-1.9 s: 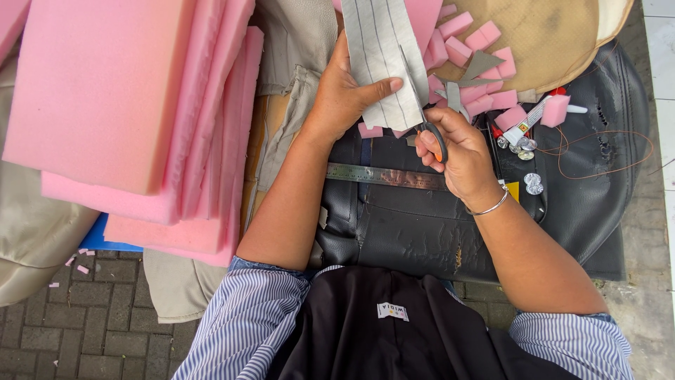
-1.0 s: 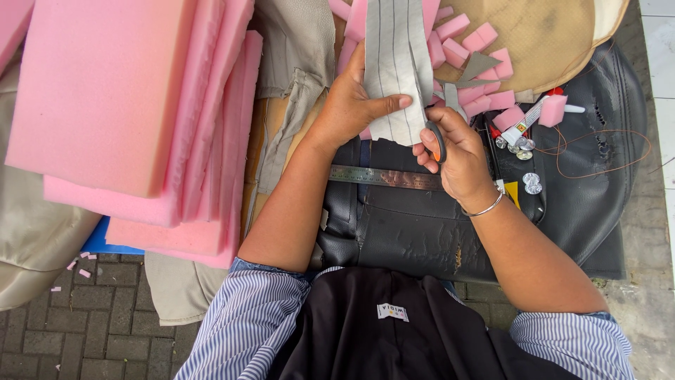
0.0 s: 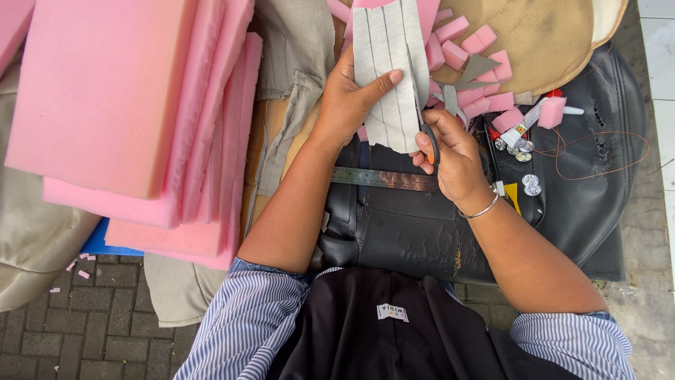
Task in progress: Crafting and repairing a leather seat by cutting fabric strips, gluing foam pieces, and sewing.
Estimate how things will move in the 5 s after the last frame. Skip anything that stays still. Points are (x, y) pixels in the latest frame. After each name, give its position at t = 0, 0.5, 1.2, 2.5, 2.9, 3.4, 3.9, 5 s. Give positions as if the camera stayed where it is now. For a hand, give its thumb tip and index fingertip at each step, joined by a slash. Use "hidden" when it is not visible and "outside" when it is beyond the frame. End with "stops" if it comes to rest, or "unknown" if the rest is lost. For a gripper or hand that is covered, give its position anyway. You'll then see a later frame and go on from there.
scissors with black and orange handles: (421, 118) (422, 116) (425, 117) (434, 115) (424, 116) (426, 116) (427, 114) (429, 111)
light grey fabric piece with drawn lines: (388, 76) (389, 77) (395, 80) (404, 98) (399, 106) (400, 109) (404, 115) (402, 127)
left hand: (398, 74)/(385, 47) (398, 75)/(386, 46) (404, 81)/(393, 53) (418, 103)/(412, 69) (403, 76)/(394, 72) (403, 76)/(395, 72) (409, 85)/(403, 77) (414, 100)/(406, 93)

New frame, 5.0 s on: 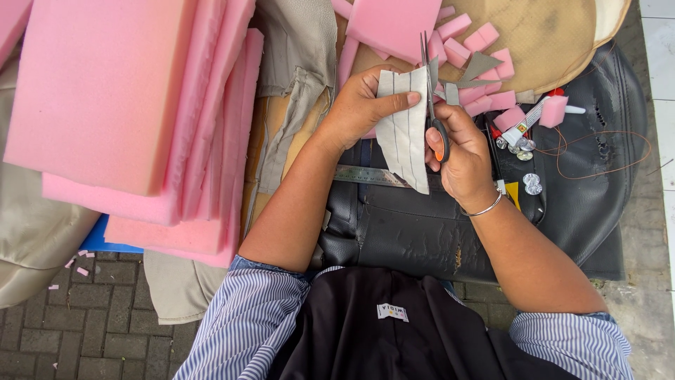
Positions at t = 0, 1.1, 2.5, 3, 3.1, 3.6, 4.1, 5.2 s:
scissors with black and orange handles: (431, 109) (457, 95) (415, 117) (415, 115) (417, 112) (421, 111) (421, 111) (428, 107)
light grey fabric piece with drawn lines: (404, 125) (425, 126) (360, 34) (379, 45) (379, 45) (383, 48) (384, 46) (405, 58)
left hand: (416, 98)/(408, 90) (420, 155)/(426, 83) (370, 61)/(348, 22) (391, 74)/(370, 18) (391, 73)/(368, 16) (395, 78)/(376, 16) (394, 74)/(374, 16) (412, 93)/(400, 29)
right hand: (429, 131)/(425, 115) (444, 105)/(452, 94) (414, 129)/(413, 133) (417, 130)/(410, 121) (420, 128)/(413, 119) (424, 127)/(416, 118) (425, 129)/(423, 117) (431, 125)/(425, 116)

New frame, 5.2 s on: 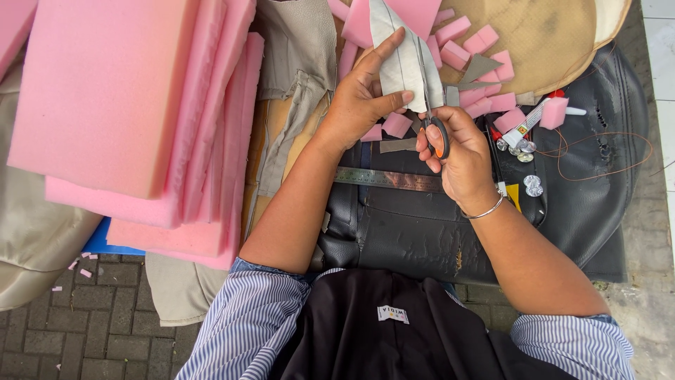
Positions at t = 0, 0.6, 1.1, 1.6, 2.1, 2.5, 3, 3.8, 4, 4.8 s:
scissors with black and orange handles: (428, 110) (434, 109) (436, 109) (436, 109) (425, 113) (426, 116) (428, 114) (431, 112) (431, 112) (446, 108)
light grey fabric piece with drawn lines: (405, 61) (413, 67) (414, 69) (416, 69) (404, 73) (400, 62) (406, 66) (410, 71) (412, 71) (430, 84)
left hand: (412, 95)/(400, 32) (418, 105)/(410, 40) (419, 105)/(412, 42) (420, 108)/(413, 42) (415, 99)/(404, 32) (394, 71)/(384, 25) (404, 80)/(394, 29) (411, 87)/(406, 36) (411, 88)/(405, 35) (426, 110)/(430, 57)
right hand: (431, 127)/(425, 118) (436, 122)/(430, 121) (438, 122)/(429, 119) (438, 121)/(432, 119) (425, 132)/(424, 125) (427, 136)/(422, 122) (431, 133)/(425, 115) (431, 131)/(428, 120) (429, 130)/(428, 120) (443, 123)/(439, 117)

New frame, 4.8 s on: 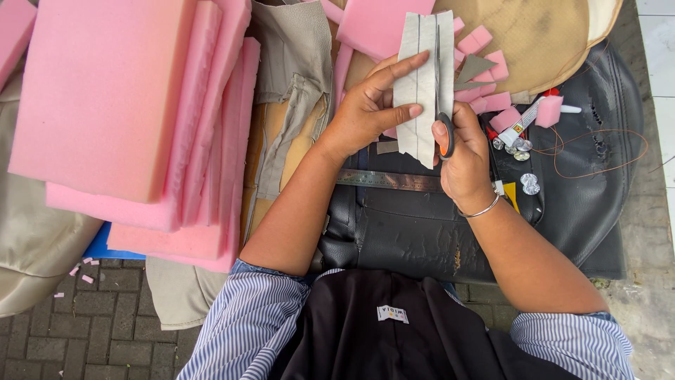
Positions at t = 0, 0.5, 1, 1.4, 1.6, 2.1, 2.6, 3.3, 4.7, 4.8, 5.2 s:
scissors with black and orange handles: (440, 108) (442, 105) (445, 103) (451, 100) (455, 98) (457, 95) (421, 113) (414, 117) (416, 116) (418, 114) (422, 112)
light grey fabric piece with drawn lines: (424, 84) (425, 92) (426, 97) (424, 105) (422, 113) (423, 117) (375, 49) (380, 46) (392, 55) (399, 62) (403, 63)
narrow grey fabric strip: hidden hidden hidden (458, 94) (462, 96) (471, 110) (428, 124) (398, 152) (391, 148) stops
left hand: (420, 110)/(423, 57) (423, 120)/(429, 66) (423, 123)/(432, 71) (421, 129)/(431, 77) (422, 133)/(436, 82) (422, 138)/(438, 88) (379, 70)/(360, 21) (378, 69)/(359, 24) (386, 80)/(373, 25) (394, 89)/(386, 35) (397, 89)/(388, 35)
right hand: (438, 123)/(434, 117) (441, 121)/(435, 103) (441, 120)/(440, 101) (453, 117)/(452, 107) (456, 110)/(454, 105) (453, 110)/(454, 108) (423, 128)/(414, 116) (416, 132)/(413, 125) (416, 134)/(414, 123) (420, 130)/(416, 121) (424, 129)/(419, 119)

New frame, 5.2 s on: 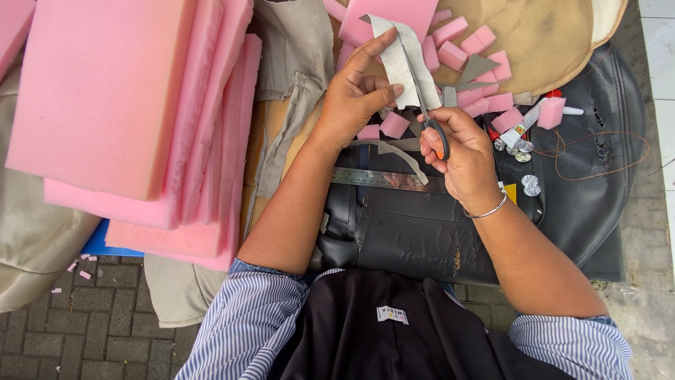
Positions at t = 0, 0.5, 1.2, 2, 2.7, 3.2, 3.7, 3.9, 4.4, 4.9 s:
light grey fabric piece with drawn lines: (407, 63) (415, 68) (418, 69) (424, 76) (427, 73) (417, 86) (418, 85) (416, 84) (423, 93) (426, 101)
left hand: (400, 89)/(392, 35) (413, 101)/(407, 43) (413, 106)/(406, 41) (419, 117)/(417, 48) (420, 123)/(421, 50) (405, 83)/(407, 56) (410, 89)/(410, 55) (409, 88)/(407, 53) (417, 98)/(419, 62) (422, 110)/(426, 65)

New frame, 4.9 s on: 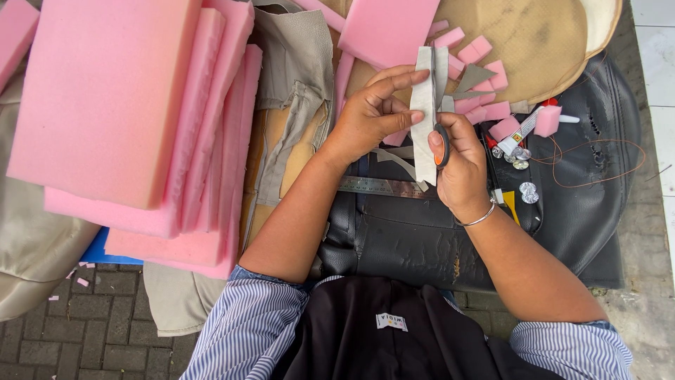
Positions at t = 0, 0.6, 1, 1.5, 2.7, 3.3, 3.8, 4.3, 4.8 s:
scissors with black and orange handles: (436, 118) (440, 112) (449, 107) (417, 130) (425, 123) (441, 111) (433, 114) (410, 142) (410, 132)
light grey fabric piece with drawn lines: (424, 110) (424, 122) (423, 129) (388, 81) (387, 97) (374, 97) (377, 89) (383, 103) hidden
narrow grey fabric strip: (392, 156) (392, 156) (392, 156) (392, 156) (392, 156) (392, 156) (392, 156) (378, 167) (384, 158)
narrow grey fabric strip: (442, 72) (446, 84) (453, 90) (447, 105) (447, 105) hidden hidden hidden hidden
left hand: (421, 118)/(424, 75) (423, 129)/(430, 85) (421, 139)/(431, 98) (379, 78)/(371, 51) (388, 98)/(392, 75) (375, 100)/(389, 69) (379, 89)/(383, 61) (386, 98)/(390, 88) unknown
right hand: (433, 135)/(429, 121) (438, 130)/(435, 118) (447, 119)/(445, 111) (419, 145)/(410, 134) (426, 137)/(423, 127) (435, 124)/(440, 112) (434, 129)/(444, 120) (429, 152)/(415, 132) (414, 165)/(415, 165)

